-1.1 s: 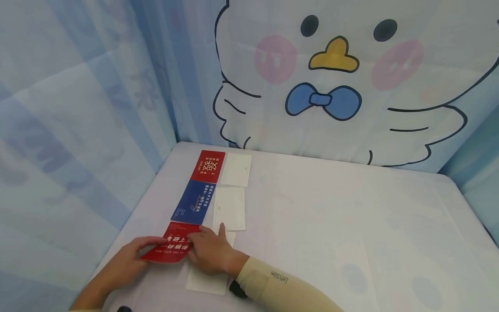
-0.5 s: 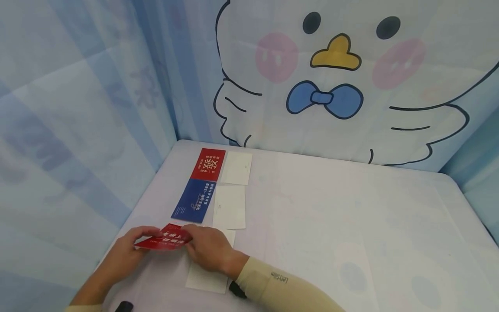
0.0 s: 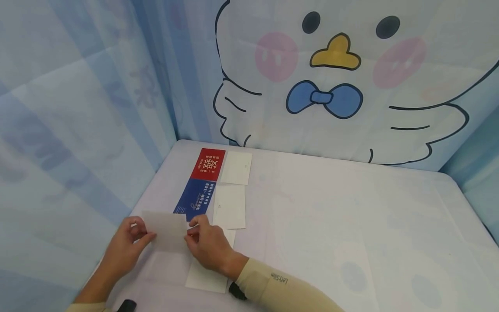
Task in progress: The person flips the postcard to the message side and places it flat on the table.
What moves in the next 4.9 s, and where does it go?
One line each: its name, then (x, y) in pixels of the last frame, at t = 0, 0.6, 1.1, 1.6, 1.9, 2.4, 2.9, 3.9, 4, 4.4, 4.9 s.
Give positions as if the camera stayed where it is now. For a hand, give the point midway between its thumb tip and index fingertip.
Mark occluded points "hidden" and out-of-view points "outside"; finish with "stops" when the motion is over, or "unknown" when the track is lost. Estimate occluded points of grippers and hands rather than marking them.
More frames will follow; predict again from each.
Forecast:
red postcard with rows of white text and a white back: (166, 231) (169, 236) (170, 242) (171, 247) stops
left hand: (153, 227) (158, 227) (160, 236) (161, 239) (163, 241) (164, 243) (164, 243) (176, 212) (178, 209) (186, 206) (187, 207)
right hand: (190, 231) (190, 229) (190, 236) (190, 241) (189, 244) (190, 247) (191, 248) (204, 215) (205, 214) (207, 210) (205, 210)

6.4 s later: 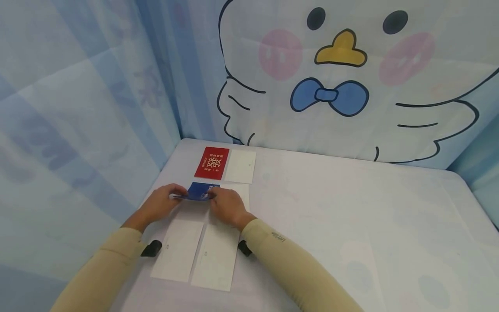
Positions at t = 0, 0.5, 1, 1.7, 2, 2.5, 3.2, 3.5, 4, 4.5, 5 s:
left hand: (187, 195) (185, 187) (181, 181) (188, 184) (190, 187) (191, 191) (191, 195) stops
right hand: (212, 196) (213, 190) (217, 182) (215, 185) (215, 188) (215, 192) (213, 196) (212, 201) stops

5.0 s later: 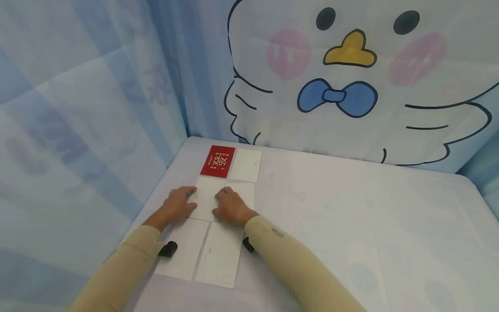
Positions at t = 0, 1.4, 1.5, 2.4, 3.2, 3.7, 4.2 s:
left hand: (198, 195) (200, 177) (200, 170) (214, 165) (213, 170) stops
right hand: (217, 202) (224, 182) (225, 179) (227, 171) stops

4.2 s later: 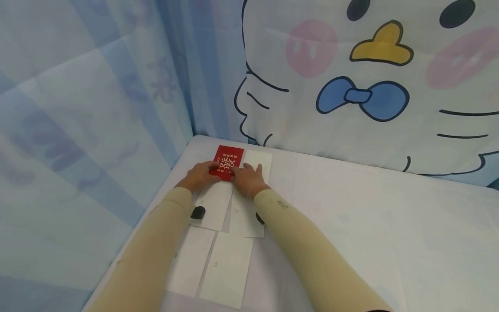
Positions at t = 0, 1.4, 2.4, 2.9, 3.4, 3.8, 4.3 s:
left hand: (220, 172) (217, 162) (211, 163) (211, 158) (216, 155) (219, 160) (221, 163)
right hand: (233, 175) (240, 159) (242, 154) (243, 158) (240, 158) (239, 162) (240, 168)

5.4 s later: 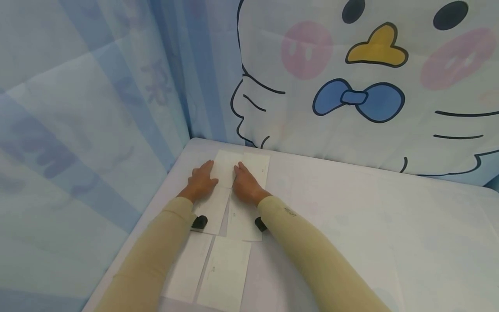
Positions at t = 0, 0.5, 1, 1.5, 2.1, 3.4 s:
left hand: (216, 169) (217, 171) (216, 171) (215, 173) (212, 185) (215, 188)
right hand: (237, 173) (235, 176) (235, 176) (235, 181) (240, 214) (249, 211)

